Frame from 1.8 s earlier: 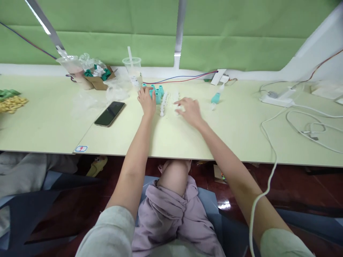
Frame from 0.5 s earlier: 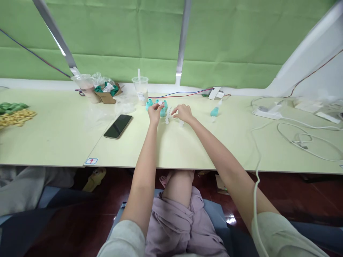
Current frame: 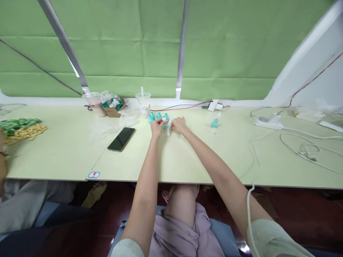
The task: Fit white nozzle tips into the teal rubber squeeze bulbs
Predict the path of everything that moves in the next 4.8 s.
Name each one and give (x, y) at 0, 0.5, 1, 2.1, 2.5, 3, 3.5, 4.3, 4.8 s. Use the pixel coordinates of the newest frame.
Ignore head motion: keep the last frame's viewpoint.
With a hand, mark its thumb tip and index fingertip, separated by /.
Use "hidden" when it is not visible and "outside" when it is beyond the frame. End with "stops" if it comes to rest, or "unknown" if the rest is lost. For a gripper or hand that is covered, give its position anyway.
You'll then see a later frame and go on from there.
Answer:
white nozzle collar: (165, 121) (178, 124) (183, 128) (190, 127) stops
small white nozzle tip: (171, 127) (182, 121) (187, 126) hidden hidden hidden hidden hidden hidden
left hand: (166, 120)/(165, 120) (179, 124)/(179, 124) (185, 128)/(186, 127) (187, 126)/(190, 126) (188, 127)/(190, 126) stops
right hand: (172, 129)/(171, 130) (183, 120)/(183, 120) (188, 125)/(188, 125) (192, 128)/(189, 127) stops

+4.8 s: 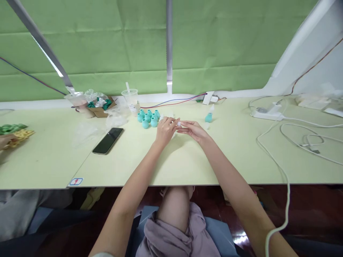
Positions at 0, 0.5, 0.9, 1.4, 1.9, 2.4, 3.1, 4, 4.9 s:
white nozzle collar: (179, 124) (179, 123) (193, 117) (182, 146) (177, 137) (180, 135) hidden (170, 126) (165, 120)
left hand: (178, 124)/(179, 121) (179, 122)/(179, 121) (179, 122)/(174, 113) (163, 115)/(161, 111) (158, 116)/(159, 115) (157, 116)/(158, 116) (164, 119)/(165, 118) (174, 124)/(175, 124) (167, 118)/(168, 119)
right hand: (179, 124)/(178, 123) (182, 121)/(176, 123) (195, 114)/(195, 113) (196, 141)/(194, 130) (173, 142)/(175, 138) (180, 137)/(180, 134) (204, 126)/(203, 125) (193, 126)/(191, 124) (170, 134)/(168, 131)

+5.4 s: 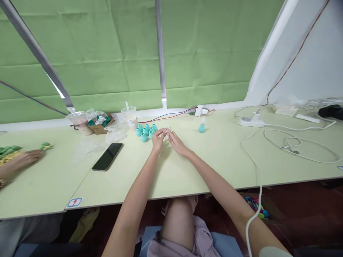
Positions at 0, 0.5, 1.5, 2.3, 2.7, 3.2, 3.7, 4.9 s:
teal squeeze bulb: (144, 138) (144, 138) (144, 138) (144, 138) (144, 138) (143, 136) (158, 131) (172, 140)
white nozzle collar: (165, 132) (169, 132) (172, 133) (176, 136) (176, 136) (184, 130) (178, 133) (179, 138)
left hand: (167, 130)/(167, 129) (170, 133)/(170, 129) (174, 134)/(172, 131) (175, 136)/(177, 134) (175, 137)/(177, 134) (147, 133)/(140, 129) (162, 130)/(161, 127) (175, 142)/(175, 137)
right hand: (170, 136)/(166, 128) (174, 132)/(175, 131) (177, 131)/(177, 130) (177, 137)/(179, 136) (177, 136)/(178, 135) (185, 128)/(183, 127) (180, 131)/(177, 130) (179, 139)/(175, 138)

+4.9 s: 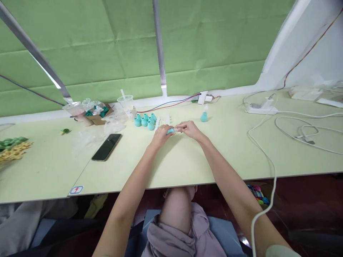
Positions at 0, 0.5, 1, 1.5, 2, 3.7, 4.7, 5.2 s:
teal squeeze bulb with white nozzle: (204, 117) (204, 117) (204, 117) (204, 117) (204, 117) (204, 117) (188, 109) (179, 110)
teal squeeze bulb: (170, 131) (172, 132) (173, 130) (173, 128) (167, 121) hidden (177, 107) (177, 107)
white nozzle collar: (176, 129) (177, 131) (178, 129) (178, 126) (170, 115) hidden (172, 108) (172, 108)
left hand: (173, 133)/(174, 128) (173, 133)/(175, 125) (176, 131)/(179, 118) (176, 129)/(173, 127) (170, 120)/(172, 118) (136, 121)/(137, 120) (136, 122)/(139, 121) (137, 122)/(139, 121)
right hand: (176, 130)/(173, 130) (176, 131)/(173, 129) (177, 129)/(175, 129) (175, 127)/(175, 126) (174, 121)/(174, 110) unknown

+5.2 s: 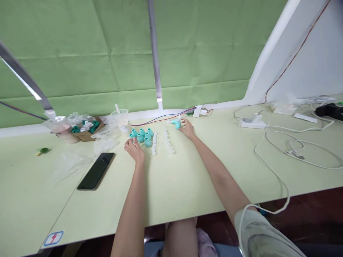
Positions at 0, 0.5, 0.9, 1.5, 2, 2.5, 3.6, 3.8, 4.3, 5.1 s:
teal squeeze bulb: (174, 122) (174, 122) (175, 123) (179, 120) (182, 121) (182, 123) (181, 125) stops
white nozzle collar: (169, 123) (169, 123) (170, 123) (178, 116) (182, 117) stops
small white nozzle tip: (168, 122) (168, 122) (167, 124) (175, 118) (182, 114) (183, 115) hidden hidden hidden hidden
right hand: (181, 129)/(182, 120) (179, 123)/(178, 119) (177, 125)/(176, 121) (176, 121)/(179, 120) (178, 124)/(181, 123) (179, 126)/(183, 122) (179, 129)/(182, 124) (178, 129)/(181, 125) (181, 129)/(185, 123) (167, 152)/(167, 148)

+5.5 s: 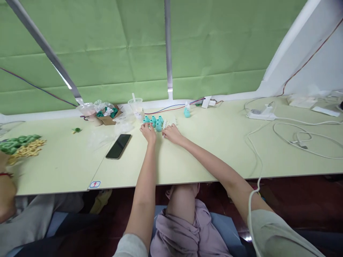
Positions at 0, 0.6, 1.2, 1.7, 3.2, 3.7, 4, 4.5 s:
white nozzle collar: (163, 135) (164, 123) (159, 122) (165, 123) (182, 130) stops
small white nozzle tip: hidden hidden (165, 126) (173, 120) (184, 130) hidden hidden hidden
left hand: (150, 125)/(152, 124) (165, 122)/(163, 121) (161, 121)/(161, 119) (167, 124)/(165, 122) (182, 129)/(184, 128) (183, 131)/(187, 129) (183, 132)/(187, 131) (182, 130)/(186, 127)
right hand: (164, 135)/(163, 135) (165, 123)/(166, 123) (166, 129)/(166, 129) (173, 119)/(173, 120) (183, 131)/(182, 129) (184, 132)/(184, 131) (185, 133)/(185, 132) (185, 130)/(184, 129)

